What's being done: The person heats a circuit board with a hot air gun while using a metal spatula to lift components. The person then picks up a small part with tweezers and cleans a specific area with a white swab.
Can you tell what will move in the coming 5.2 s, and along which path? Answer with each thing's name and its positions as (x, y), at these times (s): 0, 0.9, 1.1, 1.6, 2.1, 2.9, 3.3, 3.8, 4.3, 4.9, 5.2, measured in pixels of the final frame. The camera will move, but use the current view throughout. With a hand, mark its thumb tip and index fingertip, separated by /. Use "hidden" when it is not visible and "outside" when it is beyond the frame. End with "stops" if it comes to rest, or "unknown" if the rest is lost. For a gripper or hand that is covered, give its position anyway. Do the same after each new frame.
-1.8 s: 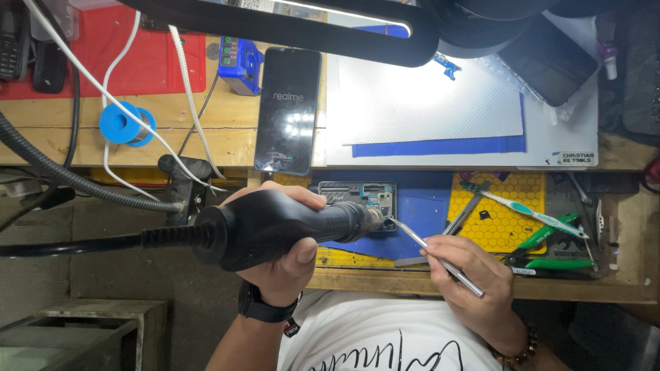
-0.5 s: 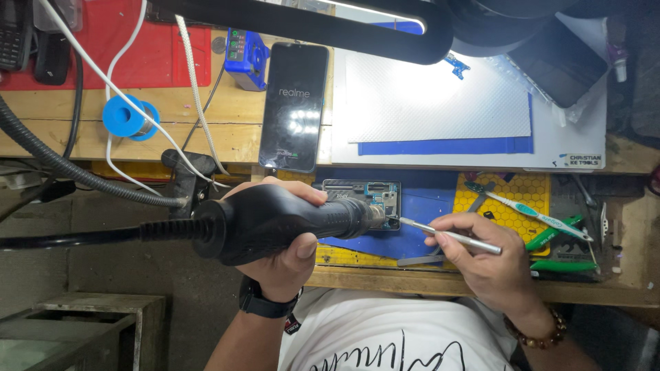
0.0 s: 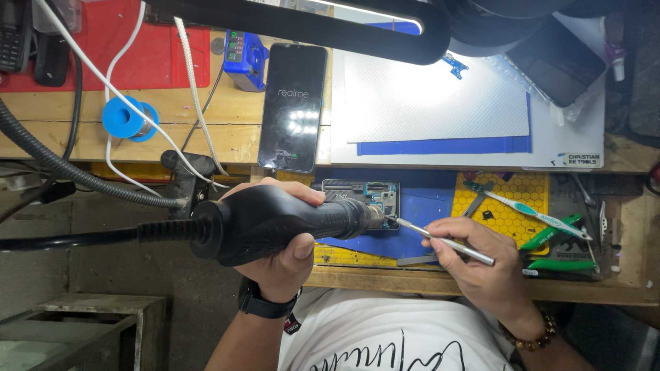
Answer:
black hot air gun: (283, 222) (281, 220) (281, 219) (285, 219) (293, 219) (287, 205) (278, 210) (277, 214) (284, 224) (299, 205) (292, 206)
slim metal spatula: (443, 240) (441, 248) (441, 245) (451, 240) (460, 245) (462, 249) (463, 247) (461, 247) (460, 245) (460, 244) (460, 223)
left hand: (317, 236)/(263, 189) (315, 234)/(263, 187) (314, 233)/(265, 188) (319, 235)/(267, 187) (330, 234)/(280, 188) (323, 218)/(270, 170) (314, 224)/(262, 173) (314, 226)/(261, 178) (320, 241)/(266, 189) (336, 224)/(282, 166) (329, 221)/(275, 166)
right hand: (434, 242)/(432, 232) (432, 249)/(433, 237) (433, 248)/(432, 236) (442, 239)/(438, 230) (453, 240)/(451, 233) (455, 245)/(453, 237) (455, 243)/(453, 237) (454, 244)/(453, 237) (453, 243)/(451, 236) (454, 242)/(452, 235) (458, 222)/(452, 217)

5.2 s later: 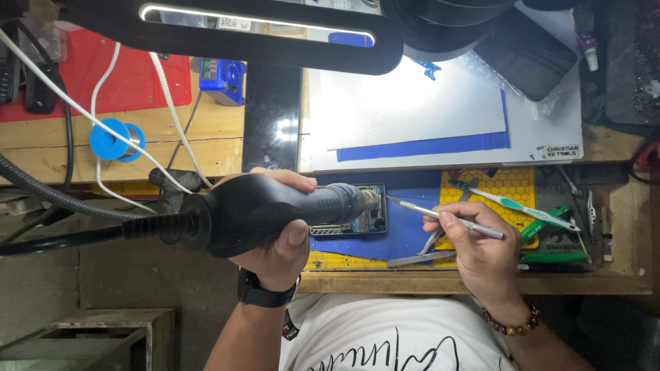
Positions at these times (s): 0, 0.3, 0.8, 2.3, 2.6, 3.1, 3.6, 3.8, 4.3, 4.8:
slim metal spatula: (447, 217) (444, 213) (442, 213) (431, 229) (430, 230) (430, 235) (431, 239) (432, 233) (429, 229) (431, 234)
right hand: (445, 217)/(438, 213) (445, 209)/(434, 208) (440, 211)/(432, 208) (424, 231)/(424, 223) (424, 233)/(424, 225) (425, 238)/(424, 230) (424, 241)/(424, 232) (424, 234)/(424, 226) stops

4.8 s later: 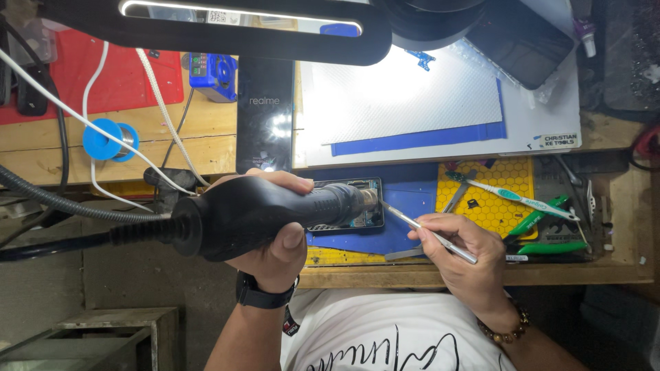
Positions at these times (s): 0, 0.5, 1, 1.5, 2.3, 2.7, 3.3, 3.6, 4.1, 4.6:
slim metal spatula: (428, 232) (429, 234) (431, 231) (428, 219) (429, 212) (430, 209) (430, 214) (431, 209) stops
left hand: (303, 225)/(248, 178) (304, 232)/(251, 190) (307, 231)/(254, 190) (304, 222)/(250, 178) (293, 222)/(234, 178) (296, 222)/(243, 180) (300, 224)/(243, 178) (296, 220)/(247, 180) (296, 221)/(242, 179) (291, 223)/(235, 182)
right hand: (422, 231)/(421, 225) (423, 236)/(421, 228) (426, 231)/(424, 224) (422, 220)/(422, 212) (427, 215)/(423, 208) (431, 211)/(425, 207) (428, 219)/(424, 210) (432, 210)/(426, 207) stops

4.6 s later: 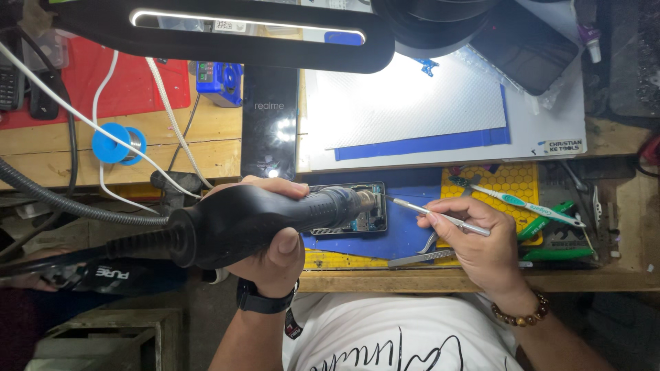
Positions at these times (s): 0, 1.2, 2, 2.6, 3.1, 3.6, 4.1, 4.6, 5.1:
slim metal spatula: (438, 215) (439, 212) (434, 235) (433, 240) (432, 236) (429, 224) (428, 221) (428, 231) (426, 237)
right hand: (433, 218)/(428, 209) (435, 215)/(434, 208) (426, 238)/(424, 227) (424, 242)/(422, 231) (424, 237)/(422, 228) (423, 230)/(419, 222) (421, 225)/(416, 220) (420, 235)/(417, 227) (418, 240)/(416, 228)

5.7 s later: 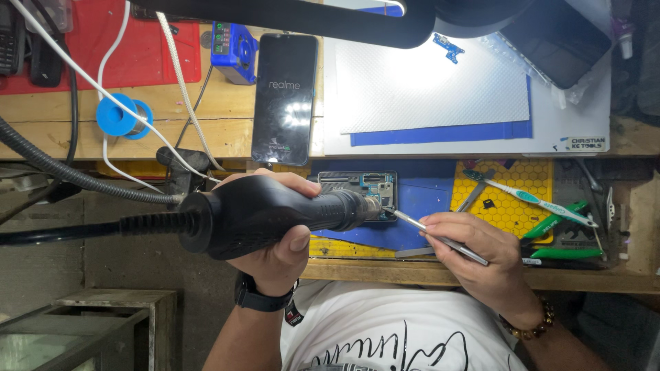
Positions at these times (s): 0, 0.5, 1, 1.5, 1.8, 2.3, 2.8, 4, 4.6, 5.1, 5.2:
black hot air gun: (275, 213) (273, 212) (279, 213) (281, 214) (285, 215) (291, 212) (284, 202) (290, 215) (278, 221) (297, 207) (295, 203)
slim metal spatula: (437, 236) (434, 239) (443, 235) (439, 241) (436, 246) (454, 239) (453, 239) (450, 241) (446, 247) (454, 247) (455, 247)
left hand: (310, 228)/(257, 179) (310, 225)/(260, 181) (315, 229)/(262, 177) (318, 230)/(264, 183) (320, 231)/(268, 183) (329, 228)/(274, 177) (320, 219)/(266, 168) (329, 233)/(276, 184) (313, 239)/(258, 188) (336, 225)/(281, 173) (334, 219)/(282, 167)
right hand: (432, 240)/(430, 228) (433, 245)/(429, 231) (436, 239)/(434, 224) (438, 247)/(435, 230) (433, 255)/(430, 237) (440, 236)/(450, 227) (439, 239)/(449, 229) (441, 241)/(448, 232) (436, 246)/(439, 234) (442, 244)/(445, 233) (443, 243)/(446, 232)

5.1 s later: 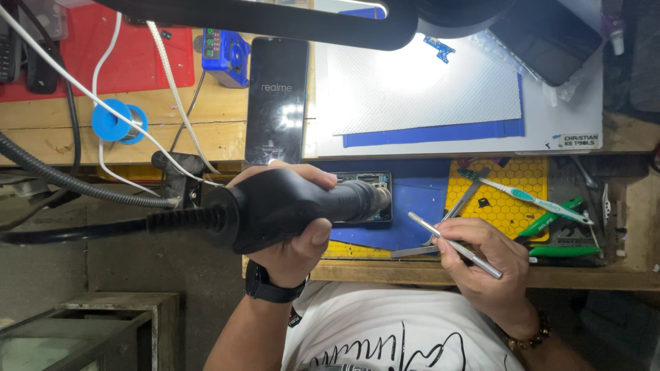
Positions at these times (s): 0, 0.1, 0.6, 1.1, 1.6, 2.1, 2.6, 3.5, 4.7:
black hot air gun: (293, 206) (291, 202) (270, 206) (275, 217) stops
slim metal spatula: (454, 244) (454, 243) (456, 242) (442, 244) (436, 239) (441, 222) (435, 235) (427, 243) (412, 240)
left hand: (333, 224)/(277, 172) (330, 218)/(278, 166) (307, 219)/(253, 173) (317, 235)/(257, 184) (310, 235)/(253, 188) (309, 236)/(249, 185) (313, 236)/(253, 185) stops
right hand: (441, 241)/(445, 230) (442, 240)/(446, 229) (444, 237)/(448, 228) (431, 244)/(436, 231) (426, 241)/(429, 229) (434, 225)/(430, 215) (428, 237)/(427, 225) (423, 249)/(421, 234) (424, 259)/(416, 244)

